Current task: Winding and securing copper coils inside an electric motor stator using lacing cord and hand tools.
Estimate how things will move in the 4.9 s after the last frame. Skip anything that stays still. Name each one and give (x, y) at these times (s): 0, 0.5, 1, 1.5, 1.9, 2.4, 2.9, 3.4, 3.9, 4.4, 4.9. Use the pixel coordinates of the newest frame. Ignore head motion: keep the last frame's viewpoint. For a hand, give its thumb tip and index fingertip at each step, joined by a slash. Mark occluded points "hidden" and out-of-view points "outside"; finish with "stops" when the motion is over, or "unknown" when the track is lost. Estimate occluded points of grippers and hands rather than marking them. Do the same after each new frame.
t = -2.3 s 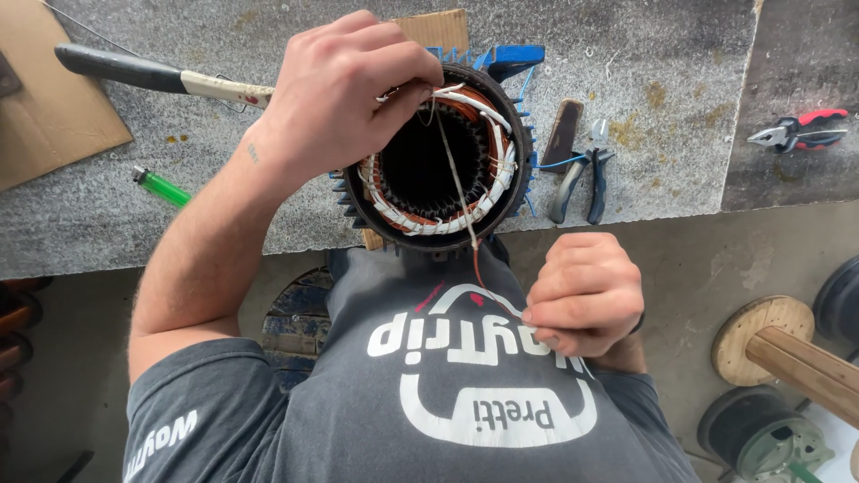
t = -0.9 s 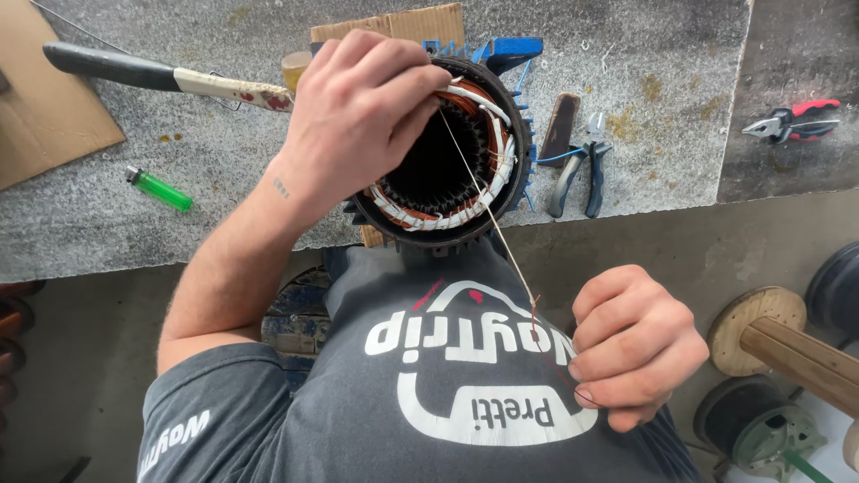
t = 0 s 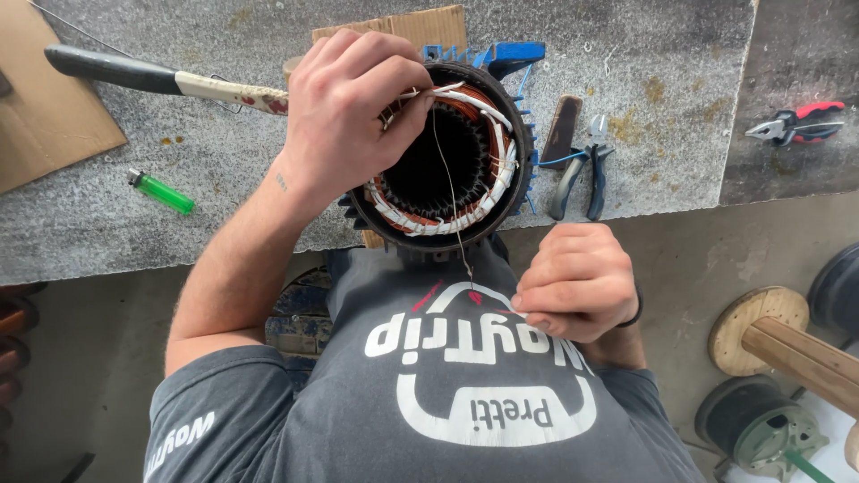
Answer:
blue motor stator with copper coils: (435, 153) (435, 153) (435, 153) (435, 153) (437, 148) (433, 147) (432, 138) (441, 140) (445, 140) (454, 149) (441, 136)
white lacing cord: (450, 188) (480, 205) (453, 157) (443, 166) (512, 236) (426, 154) (421, 148) (426, 154) (432, 145) (438, 155) (427, 148)
copper wire lacing needle: (494, 303) (544, 370) (554, 351) (527, 273) (615, 209) (490, 90) (479, 94) (519, 97) (536, 121) (530, 110) (525, 99)
left hand: (417, 94)/(414, 90) (419, 86)/(416, 85) (505, 281)/(517, 260) (501, 295)/(508, 278) (460, 222)/(474, 202) (434, 210)/(447, 189) (431, 204)/(443, 178) (462, 214)/(457, 181) (472, 212)/(447, 208) (465, 216)/(449, 212) (456, 216)/(451, 184)
right hand: (521, 320)/(518, 299) (618, 429)/(586, 399) (652, 385)/(616, 358) (501, 269)/(499, 242) (570, 236)/(597, 229) (508, 136)/(509, 141) (492, 148)/(471, 144) (502, 160)/(478, 158) (508, 170)/(489, 167) (555, 125)/(572, 118) (509, 148)/(507, 155)

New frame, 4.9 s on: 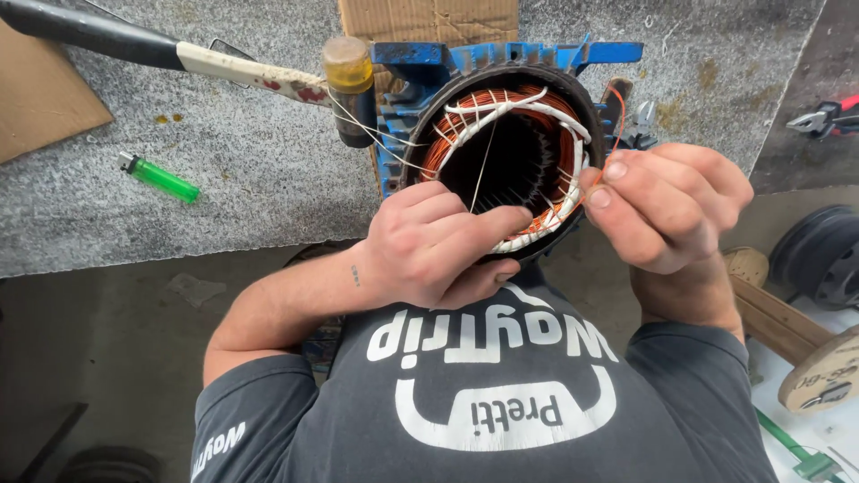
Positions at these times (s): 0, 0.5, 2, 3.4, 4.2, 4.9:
blue motor stator with copper coils: (499, 150) (483, 154) (479, 158) (539, 197) stops
white lacing cord: (483, 168) (469, 182) (483, 174) (529, 133) (559, 93) (616, 84)
copper wire lacing needle: (617, 121) (548, 112) (533, 83) hidden hidden hidden
left hand: (510, 253)/(511, 221) (478, 258)/(497, 250) (496, 249)/(546, 244) (519, 220)/(556, 187) (561, 159)/(646, 74) (530, 140)/(625, 115)
right hand: (580, 172)/(585, 194) (550, 153)/(550, 174) (552, 83)/(552, 80) (550, 98)/(550, 76) (516, 190)/(532, 196) (511, 222)/(522, 218)

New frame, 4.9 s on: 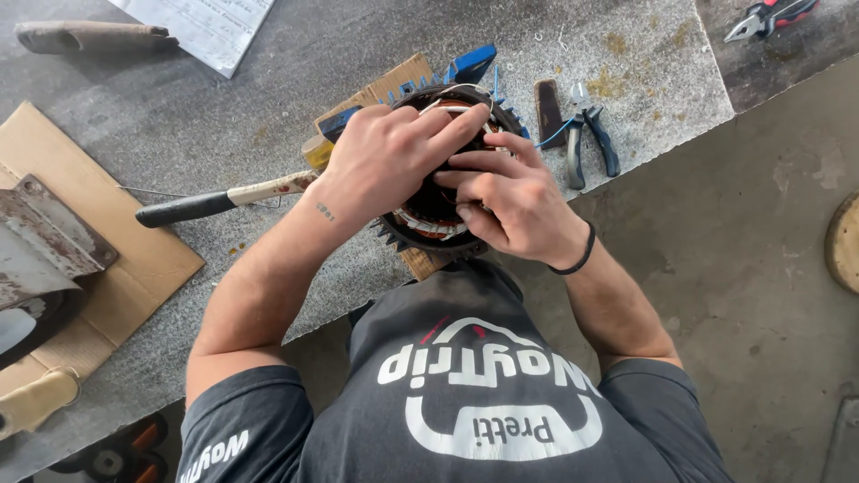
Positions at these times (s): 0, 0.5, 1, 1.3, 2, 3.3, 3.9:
blue motor stator with copper coils: (443, 164) (443, 164) (443, 164) (443, 164) (480, 165) (422, 190) (423, 180)
white lacing cord: (463, 87) (460, 81) (397, 182) (445, 172) (515, 235) (423, 181) (424, 177)
copper wire lacing needle: hidden hidden (464, 222) (475, 259) (540, 257) (474, 116) (458, 134)
left hand: (445, 147)/(479, 100) (452, 134)/(485, 86) (417, 101)/(411, 50) (415, 98)/(416, 80) (494, 215)/(514, 196) (438, 216)/(440, 196) (439, 213)/(441, 194)
right hand: (461, 205)/(461, 196) (446, 208)/(445, 192) (463, 223)/(466, 218) (526, 281)/(523, 275) (645, 289)/(620, 271) (481, 155)/(482, 156) (472, 163)/(472, 168)

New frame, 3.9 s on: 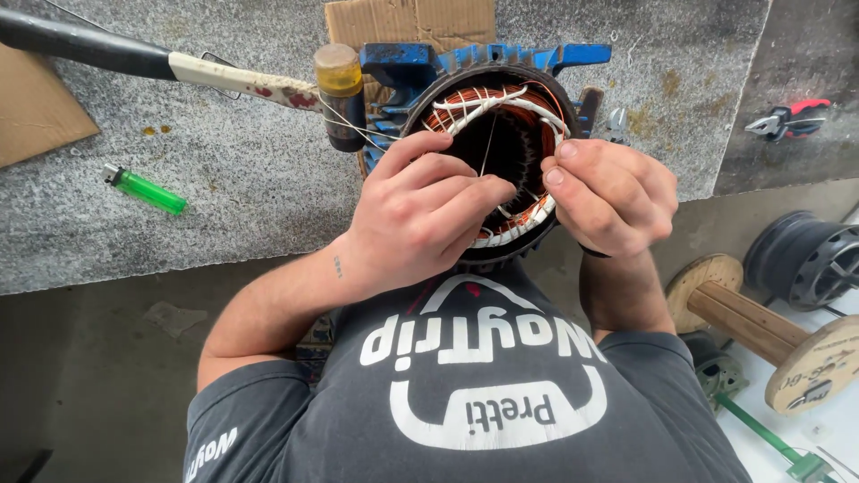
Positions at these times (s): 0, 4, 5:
blue motor stator with copper coils: (486, 154) (487, 189) (487, 189)
white lacing cord: (487, 148) hidden (554, 152)
copper wire lacing needle: (553, 110) (511, 218) hidden
right hand: (546, 151)/(556, 169) (486, 269)/(501, 264) (471, 247)/(477, 226)

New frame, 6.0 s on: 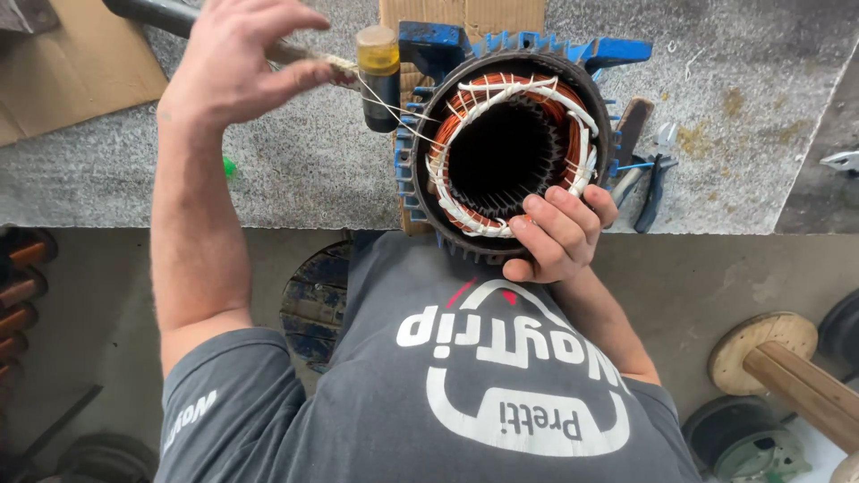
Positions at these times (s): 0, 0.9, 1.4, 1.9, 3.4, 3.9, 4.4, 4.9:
blue motor stator with copper coils: (510, 148) (559, 117) (492, 47) (417, 39) outside stops
soft-faced mallet with black grip: (275, 51) (283, 172) (311, 206) (294, 202) (375, 218) (387, 205) (627, 166) (653, 94)
white lacing cord: (400, 118) (400, 118) (400, 118) (400, 118) (341, 19) (359, 43) outside outside
left hand: (334, 79)/(319, 21) (311, 166)/(292, 155) (327, 225)/(314, 194) (327, 215)/(307, 184) (307, 102)/(323, 93) (290, 177)/(301, 164) outside outside
right hand: (513, 278)/(516, 222) (594, 225)/(582, 173) (564, 151)/(571, 99) (400, 140)/(538, 99) (353, 180)/(361, 165) (343, 169)/(359, 168) (605, 148)/(620, 150) (637, 91)/(649, 86)

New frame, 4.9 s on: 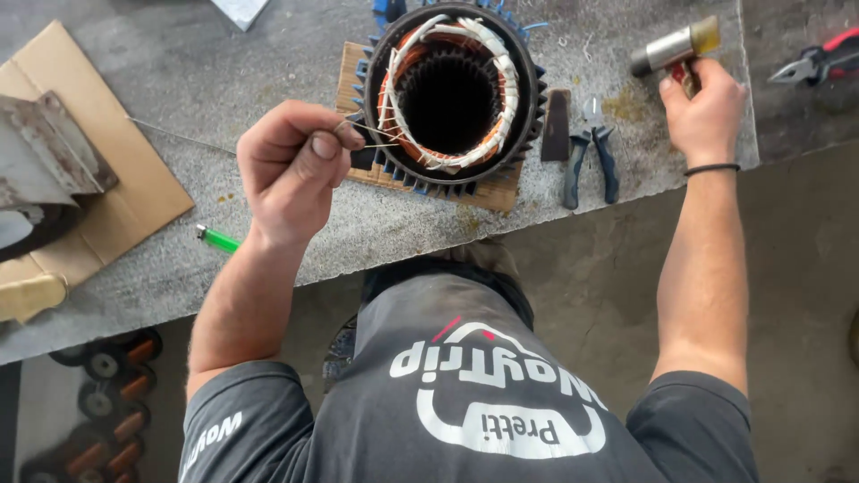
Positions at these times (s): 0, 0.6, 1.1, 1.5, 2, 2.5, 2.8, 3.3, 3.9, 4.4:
blue motor stator with copper coils: (450, 97) (481, 123) (468, 137) (451, 157) (454, 138) (449, 137) (450, 140) (446, 134) stops
soft-faced mallet with black grip: (687, 78) (674, 121) stops
white lacing cord: (376, 138) (390, 171) (391, 220) (446, 257) (474, 227) (454, 199) (456, 203) (458, 210) (450, 237) (456, 234)
left hand: (316, 141)/(335, 133) (375, 188)/(390, 187) (365, 227)/(383, 227) (427, 306)/(439, 307) (450, 278)/(470, 255) (451, 212)/(472, 195) (463, 207)/(458, 197) (469, 201)/(459, 189) (463, 204)/(474, 156) (462, 213)/(488, 115)
right hand: (671, 82)/(681, 73) (442, 186)/(443, 191) (445, 248)/(474, 263) (476, 249)/(510, 256) (483, 194)/(518, 216) (445, 277)/(492, 279) (455, 299)/(501, 292) (434, 304)/(473, 308) (494, 195)/(488, 176) (476, 206)/(460, 188)

